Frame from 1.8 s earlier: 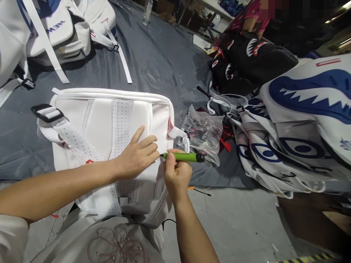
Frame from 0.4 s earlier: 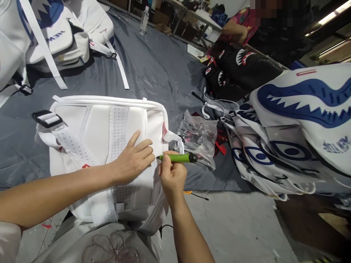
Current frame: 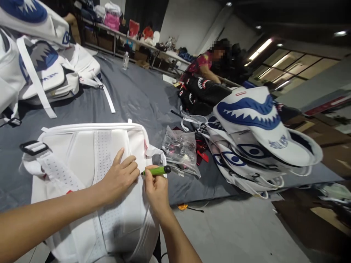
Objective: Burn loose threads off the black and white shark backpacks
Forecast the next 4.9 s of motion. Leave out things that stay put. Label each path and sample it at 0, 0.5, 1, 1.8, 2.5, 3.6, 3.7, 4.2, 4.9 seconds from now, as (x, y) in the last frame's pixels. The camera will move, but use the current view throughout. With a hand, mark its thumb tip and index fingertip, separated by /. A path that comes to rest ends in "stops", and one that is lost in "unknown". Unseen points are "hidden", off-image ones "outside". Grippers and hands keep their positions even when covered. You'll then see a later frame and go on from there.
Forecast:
green wand lighter: (157, 171) (162, 225) (136, 235) (142, 201) (131, 190) (129, 187) (129, 188) (110, 194) (115, 190)
white and blue shark backpack: (96, 191) (84, 229) outside (117, 218) (107, 209) (103, 213) (102, 213) (117, 224) (117, 219)
left hand: (136, 173)/(135, 176) (130, 180)/(123, 183) (107, 218)/(118, 211) (116, 179)/(131, 150) (118, 168)/(125, 149) (117, 168)/(123, 152) (116, 169)/(123, 151) (93, 183)/(112, 142) (90, 173)/(110, 143)
right hand: (148, 169)/(145, 170) (152, 213)/(156, 202) (126, 234)/(124, 223) (134, 199)/(134, 182) (125, 191)/(119, 185) (123, 190)/(119, 188) (125, 191)/(122, 188) (105, 195)/(98, 186) (108, 191)/(103, 183)

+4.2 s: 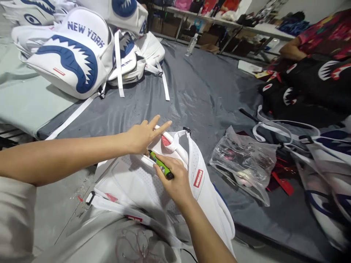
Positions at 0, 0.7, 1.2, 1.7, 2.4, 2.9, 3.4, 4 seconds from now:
green wand lighter: (161, 165) (165, 164) (158, 161) (157, 159) (241, 196) hidden hidden (217, 197)
white and blue shark backpack: (162, 191) (162, 188) (157, 185) (156, 182) (156, 173) (161, 174) (157, 178) (155, 190)
black and pink card tag: hidden hidden hidden hidden hidden hidden (241, 180) (175, 165)
left hand: (146, 152)/(171, 122) (145, 143)/(166, 123) (146, 143)/(165, 123) (146, 142)/(165, 123) (145, 139)/(159, 123) (147, 138)/(162, 123) (148, 140)/(163, 123) (170, 162)/(170, 158)
right hand: (156, 164)/(153, 155) (158, 163)/(155, 154) (155, 158)/(153, 152) (153, 158)/(151, 152) (233, 183)/(224, 176) (237, 179)/(235, 177) (252, 184)/(244, 179) (200, 179)/(192, 167)

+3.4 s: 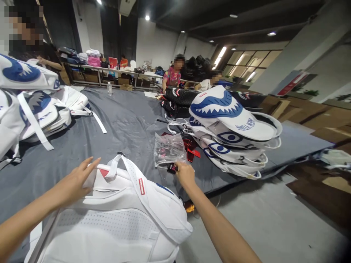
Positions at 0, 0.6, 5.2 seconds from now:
green wand lighter: hidden (141, 198) (101, 168)
white and blue shark backpack: (112, 216) (158, 133) (158, 133)
black and pink card tag: (172, 169) (111, 193) hidden
left hand: (90, 182)/(99, 159) (106, 193)/(107, 190) outside
right hand: (177, 168)/(174, 167) (131, 192)/(121, 186) (92, 170)/(97, 168)

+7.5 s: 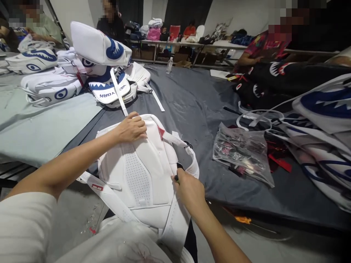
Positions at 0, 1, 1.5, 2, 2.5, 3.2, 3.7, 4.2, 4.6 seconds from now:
green wand lighter: (177, 175) (180, 174) (190, 131) (201, 181) (202, 179) (200, 173) (199, 174) (198, 179) (223, 229)
white and blue shark backpack: (140, 172) (152, 168) (151, 167) (149, 164) (149, 160) (147, 162) (147, 162) (147, 169) (157, 178)
left hand: (149, 139)/(141, 133) (175, 166)/(172, 166) (160, 137)/(157, 123) (177, 171)/(175, 161) (178, 171)/(174, 170) (176, 169)/(172, 170) (176, 170)/(172, 169) (171, 163)/(169, 155) (182, 187)/(164, 176)
right hand: (176, 178)/(177, 179) (181, 168)/(178, 170) (167, 128)/(165, 132) (188, 172)/(192, 169) (185, 171)/(185, 172) (183, 167)/(182, 173) (182, 169)/(182, 171) (186, 174)/(183, 173) (199, 200)/(209, 196)

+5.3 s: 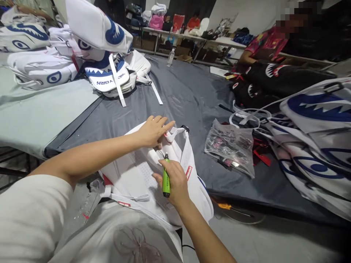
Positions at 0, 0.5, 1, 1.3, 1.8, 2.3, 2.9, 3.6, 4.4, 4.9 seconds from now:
green wand lighter: (166, 178) (179, 161) (173, 157) (177, 143) (171, 139) (170, 148) (166, 153) (165, 153) (166, 157) (153, 150)
white and blue shark backpack: (154, 179) (148, 170) (148, 170) (147, 170) (149, 170) (151, 168) (150, 167) (147, 168) (145, 169) (153, 178)
left hand: (160, 146)/(174, 123) (160, 145)/(176, 125) (159, 142)/(172, 125) (158, 142)/(170, 123) (159, 139)/(170, 123) (158, 140)/(168, 121) (158, 136)/(167, 122) (158, 135)/(168, 122) (147, 140)/(157, 115) (143, 134)/(155, 115)
right hand: (155, 173)/(158, 164) (169, 157)/(167, 151) (165, 156)/(165, 151) (169, 145)/(173, 136) (164, 147)/(168, 132) (169, 149)/(166, 147) (171, 155)/(158, 153) (169, 156)/(157, 152) (168, 159)/(158, 152) (153, 153)/(147, 144)

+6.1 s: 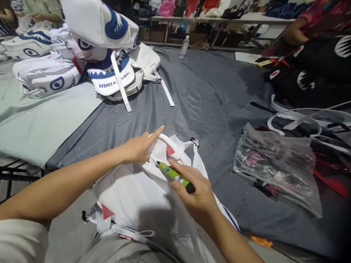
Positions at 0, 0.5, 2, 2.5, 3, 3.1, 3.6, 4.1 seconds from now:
green wand lighter: (175, 176) (169, 178) (167, 174) (238, 206) (294, 231) (292, 234) outside (231, 211)
white and blue shark backpack: (154, 201) (155, 202) (143, 195) (158, 191) (159, 192) (159, 192) (146, 238) (146, 238)
black and pink card tag: (264, 188) (264, 188) (264, 188) (274, 188) (266, 186) (267, 188) (210, 224) (198, 179)
left hand: (149, 155)/(164, 127) (149, 155)/(164, 127) (149, 151)/(160, 127) (149, 147)/(160, 128) unknown
right hand: (171, 178)/(168, 164) (167, 177)/(162, 170) (164, 177)/(160, 170) (276, 187)/(286, 194) (260, 191)/(264, 192) (275, 196)/(273, 194) (250, 254)/(242, 241) (209, 194)/(201, 192)

